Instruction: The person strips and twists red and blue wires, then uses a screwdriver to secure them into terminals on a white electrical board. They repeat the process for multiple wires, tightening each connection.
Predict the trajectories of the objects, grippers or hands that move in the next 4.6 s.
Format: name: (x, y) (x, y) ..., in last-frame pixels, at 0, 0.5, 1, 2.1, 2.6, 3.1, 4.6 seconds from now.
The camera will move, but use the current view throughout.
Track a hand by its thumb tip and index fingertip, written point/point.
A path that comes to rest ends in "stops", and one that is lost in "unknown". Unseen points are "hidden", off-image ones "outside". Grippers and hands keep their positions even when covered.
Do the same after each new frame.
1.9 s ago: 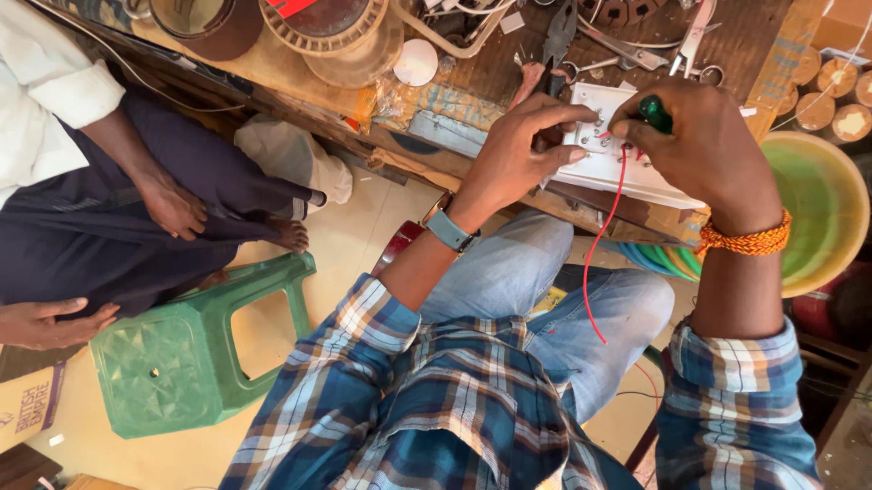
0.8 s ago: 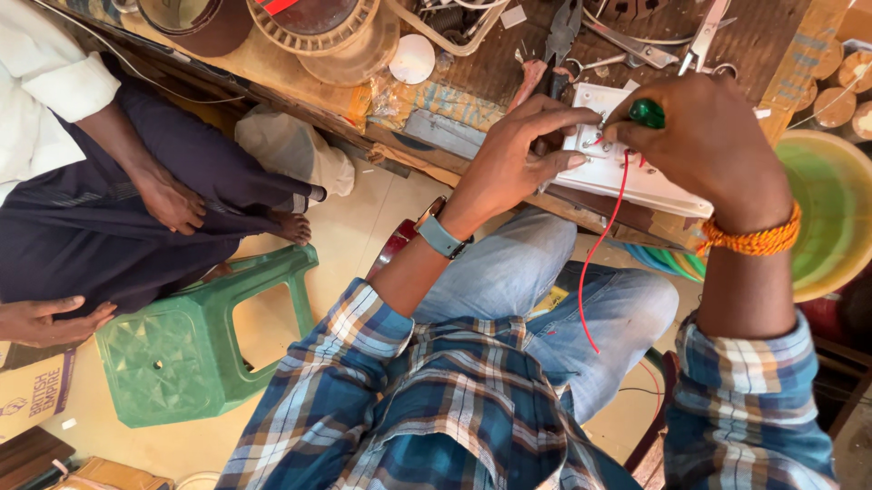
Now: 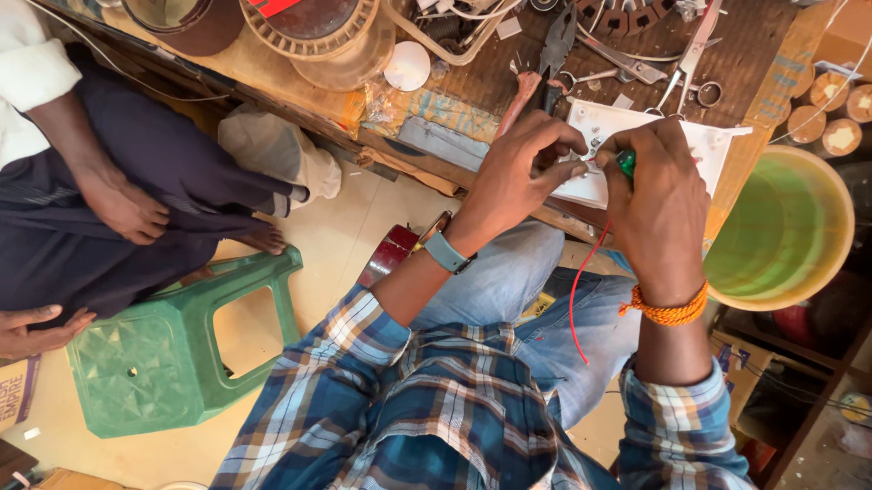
green-handled screwdriver: (625, 162) (627, 172) (631, 170) (669, 180) (650, 172) (648, 172) (637, 177)
white electrical switchboard: (640, 143) (633, 143) (640, 143) (649, 150) (658, 144) (659, 142) (666, 146)
left hand: (580, 170)/(578, 148) (572, 169)/(579, 149) (578, 168)/(583, 145) (597, 165)/(603, 143) (600, 166)/(610, 149) (598, 165)/(605, 143) (595, 171)/(598, 150)
right hand: (603, 158)/(614, 151) (603, 161)/(612, 155) (606, 160)/(616, 159) (641, 166)/(646, 156) (630, 163)/(638, 153) (630, 162)/(638, 153) (631, 175)/(635, 150)

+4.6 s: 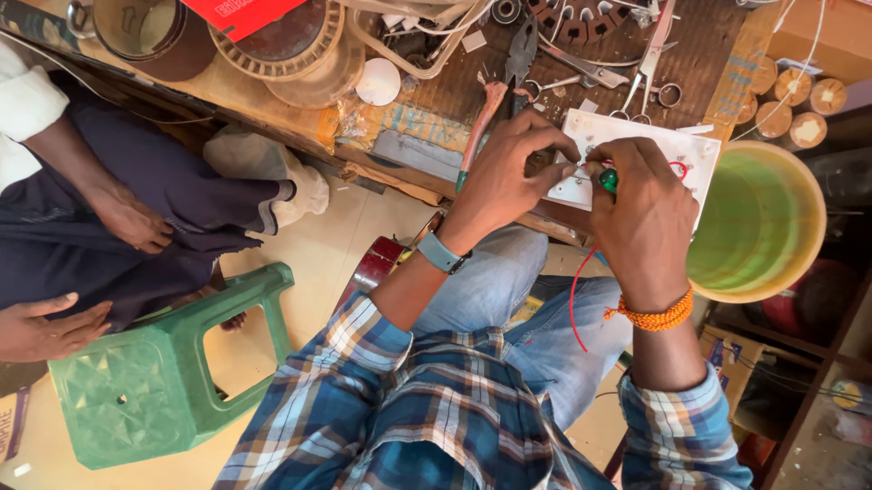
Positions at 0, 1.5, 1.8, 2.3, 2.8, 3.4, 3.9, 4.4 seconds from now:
green-handled screwdriver: (608, 178) (713, 382) (692, 162) (647, 137) (631, 142) (619, 144) (637, 146) (626, 135)
white electrical switchboard: (634, 147) (636, 173) (622, 173) (617, 174) (617, 174) (612, 170) (615, 174) (599, 175)
left hand: (569, 174)/(570, 154) (588, 170)/(584, 158) (587, 167)/(587, 155) (589, 171)/(585, 156) (588, 170)/(583, 155) (583, 174)/(578, 157) (582, 172)/(578, 161) (576, 172)/(574, 160)
right hand: (602, 176)/(604, 153) (672, 380)/(724, 363) (642, 158)/(710, 142) (611, 157)/(643, 117) (608, 155)/(620, 93) (593, 164)/(595, 95) (612, 162)/(634, 98) (584, 155)/(611, 93)

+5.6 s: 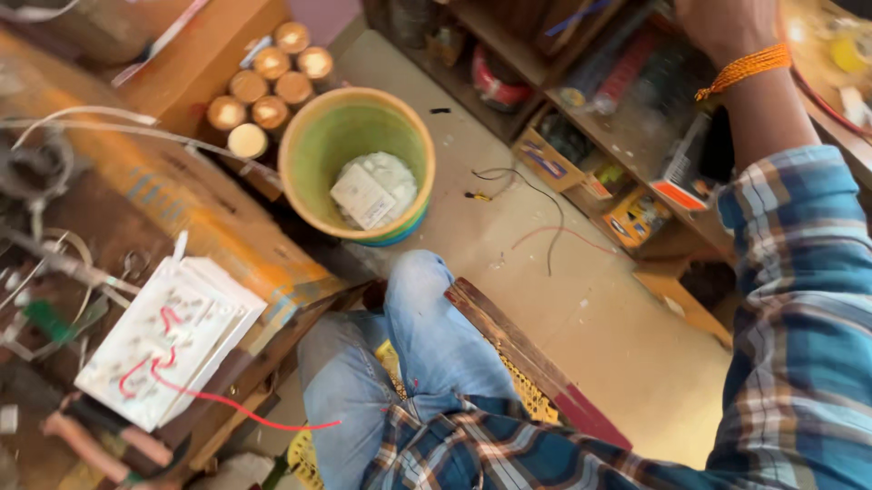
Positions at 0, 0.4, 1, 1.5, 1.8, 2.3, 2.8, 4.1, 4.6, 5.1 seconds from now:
pliers with pink and black handles: (95, 433) (95, 433) (95, 433) (95, 433) (95, 433) (95, 433) (95, 433) (52, 379) (424, 411) (423, 374)
blue wire: hidden (577, 62) (478, 77) (319, 369) (233, 392) (208, 325) (177, 317) outside outside (432, 417)
left hand: (137, 418)/(117, 416) (296, 418)/(287, 411) (380, 407)/(372, 396) (313, 436)/(300, 413) (203, 461)/(161, 438) (156, 384)/(141, 375) (147, 407)/(104, 392) outside outside (336, 450)/(320, 455)

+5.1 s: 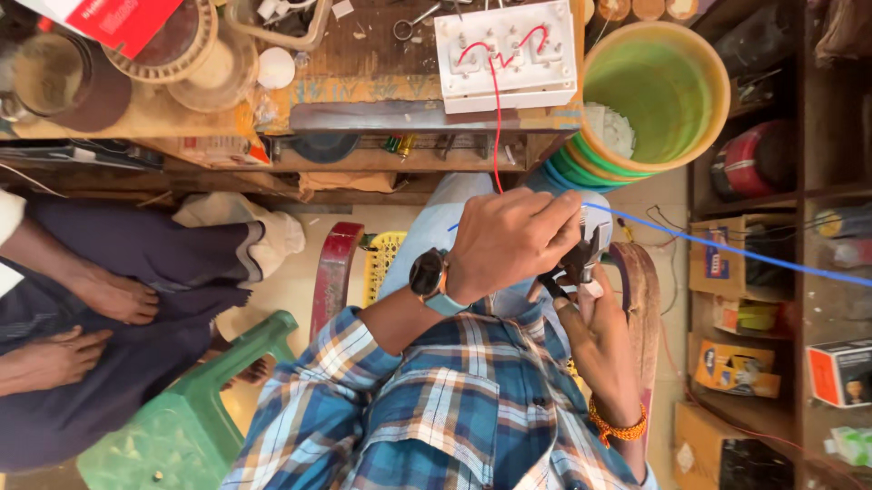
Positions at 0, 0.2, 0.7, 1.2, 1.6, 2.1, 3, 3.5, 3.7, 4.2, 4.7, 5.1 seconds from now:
pliers with pink and black handles: (583, 261) (584, 260) (545, 247) (490, 273) (445, 144) (383, 18) stops
long red wire: (497, 136) (497, 136) (497, 136) (497, 136) (497, 136) (497, 136) (497, 136) (497, 136) (497, 136) (521, 173) (561, 132) (529, 101)
blue wire: (715, 245) (720, 276) (693, 259) (643, 154) (606, 278) (585, 243) (656, 117) (639, 130) (637, 109) (652, 134) (599, 166) (618, 151)
short blue wire piece: hidden hidden hidden hidden (425, 266) (443, 233) hidden hidden hidden hidden hidden hidden
left hand: (573, 215)/(574, 203) (572, 235)/(570, 226) (554, 248)/(552, 223) (516, 169)/(484, 193) (429, 218)/(437, 250) (444, 208)/(458, 219) (479, 64)/(513, 22) (478, 75)/(508, 60) (489, 72)/(508, 60) (488, 80)/(506, 63) (488, 68)/(506, 59) (566, 153)/(605, 123)
right hand: (557, 301)/(564, 261) (562, 293)/(580, 247) (530, 281)/(552, 235) (490, 301)/(496, 281) (452, 187)/(449, 119) (499, 174)/(480, 143) (548, 93)/(519, 90) (558, 103)/(528, 99) (519, 164)/(498, 151) (502, 88)/(518, 75) (620, 191)/(622, 183) (636, 161)/(644, 165)

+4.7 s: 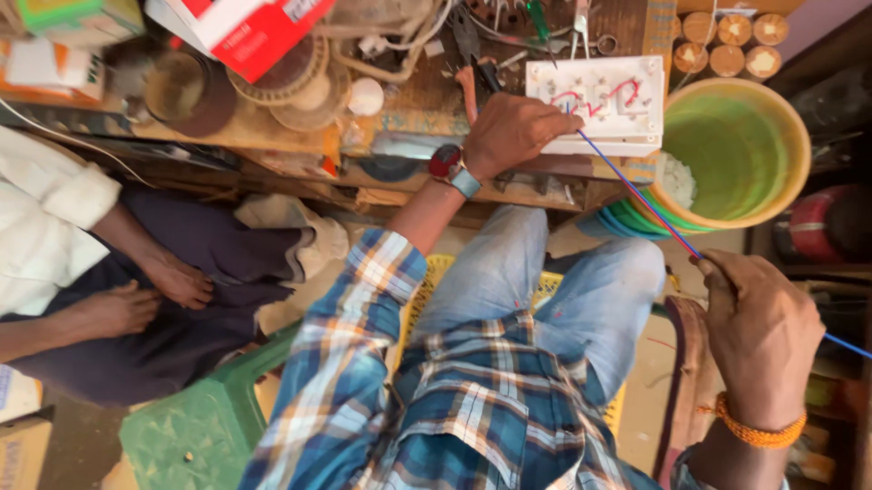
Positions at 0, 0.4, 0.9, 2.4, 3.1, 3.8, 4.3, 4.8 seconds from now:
pliers with pink and black handles: (473, 61) (473, 61) (473, 61) (649, 296) (667, 258) (585, 123) (529, 31) (529, 31)
long red wire: (638, 193) (611, 161) hidden hidden hidden (513, 137) (510, 136) (535, 205)
blue wire: (674, 231) (700, 222) (757, 152) (834, 186) (692, 177) (476, 125) (488, 133) (647, 332)
short blue wire piece: hidden hidden hidden hidden hidden (470, 93) (480, 92) (420, 180)
left hand: (571, 124)/(590, 117) (644, 216)/(688, 193) (710, 171)/(720, 153) (699, 168)/(706, 161) (664, 183)/(664, 184) (442, 107)/(464, 92) (442, 104)/(463, 87) (396, 173)/(418, 166)
right hand: (694, 259)/(697, 251) (718, 234)/(725, 239) (647, 299)/(643, 288) (622, 331)/(627, 293) (639, 268)/(660, 240) (500, 25)/(496, 3) (518, 168)/(515, 143) (708, 334)/(719, 364)

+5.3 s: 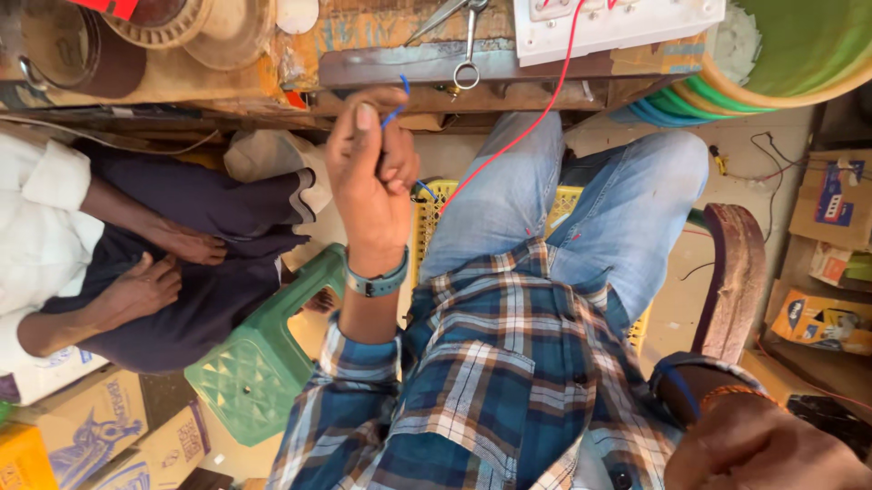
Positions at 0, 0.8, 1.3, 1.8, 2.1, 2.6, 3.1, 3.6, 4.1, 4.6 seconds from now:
blue wire: (685, 392) (715, 373) outside (663, 230) (657, 219) (647, 190) (635, 251) (629, 213) (671, 320) (725, 459)
short blue wire piece: (396, 109) (443, 207) (642, 150) (642, 193) (638, 188) (626, 164) (622, 147) (582, 194) (514, 253) (456, 280)
left hand: (364, 114)/(399, 109) (422, 244)/(446, 239) (658, 225)/(661, 178) (643, 235)/(652, 221) (631, 223)/(642, 210) (625, 187)/(635, 171) (635, 198)/(644, 179) (619, 214)/(625, 203) (508, 241)/(515, 234) (438, 231)/(443, 214)
right hand: outside outside (675, 181)/(693, 197) (653, 228)/(678, 225) (651, 219)/(675, 215) (637, 196)/(659, 189) (654, 192)/(656, 186) (670, 180)/(631, 163) outside outside

